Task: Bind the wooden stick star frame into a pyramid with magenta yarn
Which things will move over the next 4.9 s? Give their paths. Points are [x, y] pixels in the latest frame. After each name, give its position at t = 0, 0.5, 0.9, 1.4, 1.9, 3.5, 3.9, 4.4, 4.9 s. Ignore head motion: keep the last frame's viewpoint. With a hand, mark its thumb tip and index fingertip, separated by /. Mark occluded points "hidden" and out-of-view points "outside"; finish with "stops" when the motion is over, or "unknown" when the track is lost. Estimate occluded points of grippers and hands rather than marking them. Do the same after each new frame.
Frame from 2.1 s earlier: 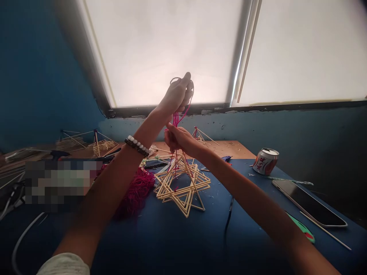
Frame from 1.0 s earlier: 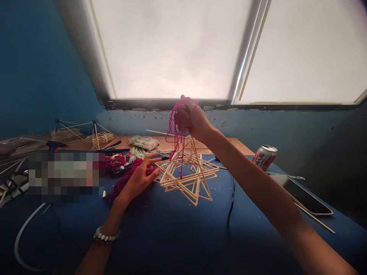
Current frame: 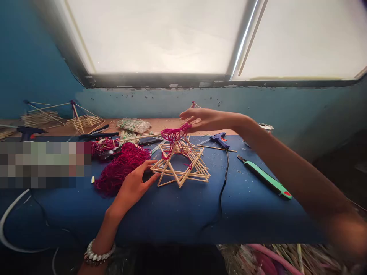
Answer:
wooden stick star frame: [181, 163] [178, 163] [178, 164] [178, 169] [178, 169] [178, 154] [181, 152] [186, 147] [187, 146]
magenta yarn strands: [175, 137] [175, 140] [175, 140] [175, 140] [175, 138] [186, 114] [183, 113] [196, 107] [192, 109]
left hand: [160, 172]/[158, 162] [157, 168]/[157, 159] [156, 168]/[156, 158] [142, 162]/[147, 157] [151, 134]/[155, 128] [176, 123]/[167, 102] [166, 179]/[161, 171] [171, 183]/[166, 174] [165, 178]/[161, 169]
right hand: [185, 132]/[180, 124] [197, 177]/[200, 171] [198, 179]/[201, 178] [196, 162]/[197, 153] [175, 125]/[176, 132] [169, 109]/[167, 117] [174, 95]/[171, 110] [184, 85]/[177, 98] [181, 88]/[187, 107]

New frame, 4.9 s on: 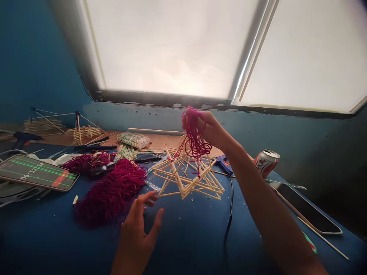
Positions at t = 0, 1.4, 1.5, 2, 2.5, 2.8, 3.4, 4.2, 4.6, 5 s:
wooden stick star frame: [188, 173] [180, 183] [182, 186] [182, 170] [183, 138] [183, 128] [180, 128] [186, 155] [190, 179] [192, 171]
magenta yarn strands: [195, 132] [185, 138] [185, 137] [189, 120] [187, 104] [186, 99] [179, 97] [187, 116] [190, 131] [193, 134]
left hand: [159, 209]/[155, 196] [158, 206]/[154, 215] [158, 207]/[156, 212] [141, 203]/[136, 192] [151, 206]/[154, 199] [153, 205]/[157, 200] [154, 206]/[161, 203] [139, 144]/[145, 140] [181, 112]/[190, 111] [183, 128]/[188, 129]
right hand: [185, 112]/[190, 130] [172, 117]/[183, 135] [173, 116]/[186, 133] [175, 94]/[186, 114] unknown

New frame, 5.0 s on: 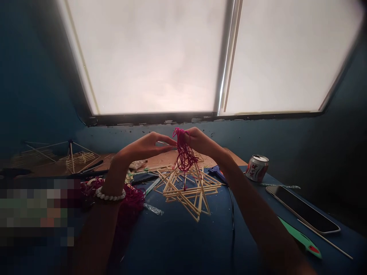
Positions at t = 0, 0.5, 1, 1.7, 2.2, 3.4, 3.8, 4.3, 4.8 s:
wooden stick star frame: [188, 187] [183, 192] [184, 192] [183, 192] [183, 193] [172, 207] [175, 216] [172, 213] [169, 219]
magenta yarn strands: [185, 150] [181, 148] [180, 146] [177, 136] [180, 134] [198, 128] [211, 119] [262, 124] [190, 189]
left hand: [175, 147]/[179, 146] [181, 159]/[186, 153] [180, 167]/[187, 160] [186, 158]/[188, 156] unknown
right hand: [174, 132]/[189, 142] [172, 134]/[185, 143] [173, 128]/[184, 141] [172, 119]/[185, 131] [176, 116]/[184, 132] [187, 118]/[187, 127] [216, 92]/[224, 107] [300, 76]/[299, 85] [160, 184]/[161, 163]

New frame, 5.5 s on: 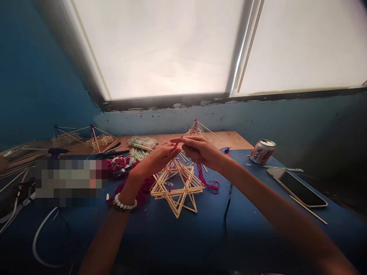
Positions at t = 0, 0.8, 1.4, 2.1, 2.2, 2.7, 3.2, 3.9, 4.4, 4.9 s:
wooden stick star frame: [177, 187] [180, 183] [184, 184] [183, 180] [184, 180] [183, 178] [190, 173] [192, 178] [190, 185] [193, 174]
magenta yarn strands: [198, 164] [199, 167] [182, 159] [183, 155] [183, 153] [195, 159] [190, 146] [194, 149] [190, 152] [195, 145]
left hand: [181, 150]/[182, 157] [180, 152]/[178, 153] [182, 158]/[181, 156] [186, 153]/[184, 153] [186, 150]/[184, 152] [185, 148]/[185, 151] [164, 148]/[166, 164] [195, 158]/[195, 147] [194, 155]/[194, 159] [184, 154]/[194, 144]
right hand: [182, 140]/[174, 145] [181, 147]/[182, 152] [181, 144]/[181, 148] [182, 142]/[185, 146] [183, 140]/[186, 145] [182, 139]/[184, 143] [188, 135]/[189, 140] [187, 137]/[190, 143] [187, 141]/[190, 145] [193, 137]/[197, 141]

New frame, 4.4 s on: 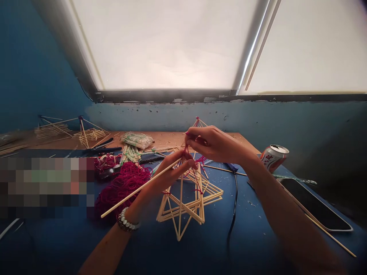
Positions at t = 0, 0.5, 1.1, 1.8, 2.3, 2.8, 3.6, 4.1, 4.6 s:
wooden stick star frame: [188, 200] [193, 186] [192, 182] [189, 178] [187, 173] [194, 174] [195, 184] [195, 189] [198, 198]
magenta yarn strands: [190, 157] [198, 149] [201, 147] [197, 149] [199, 147] [203, 140] [207, 134] [229, 129] [236, 108]
left hand: [195, 161]/[195, 166] [183, 159]/[196, 147] [202, 147]/[205, 155] [194, 138]/[198, 147] [192, 134]/[197, 140] [193, 130]/[201, 141] [202, 143]/[209, 149] [203, 142]/[202, 153] [206, 143]/[202, 150]
right hand: [188, 143]/[191, 148] [195, 138]/[201, 144] [200, 136]/[202, 142] [200, 140]/[209, 146] [197, 138]/[203, 145] [201, 127]/[206, 134] [203, 130]/[204, 138] [216, 116]/[224, 127] [231, 90]/[229, 92]

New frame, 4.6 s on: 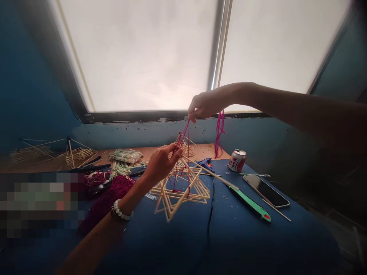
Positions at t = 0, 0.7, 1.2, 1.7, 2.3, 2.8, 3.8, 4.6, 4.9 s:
wooden stick star frame: [180, 191] [182, 186] [184, 181] [176, 189] [178, 197] [188, 167] [197, 211] [190, 187] [177, 186]
magenta yarn strands: [198, 126] [194, 119] [195, 116] [188, 121] [191, 118] [202, 107] [188, 122] [186, 118] [192, 116]
left hand: [182, 149]/[181, 155] [160, 130]/[166, 130] [174, 139]/[181, 145] unknown
right hand: [194, 115]/[193, 117] [185, 115]/[194, 108] [183, 115]/[191, 111] [173, 114]/[179, 112] [180, 111]/[194, 106] [177, 101]/[195, 84] [165, 110]/[189, 89] [166, 108]/[186, 95] [175, 105]/[199, 88]

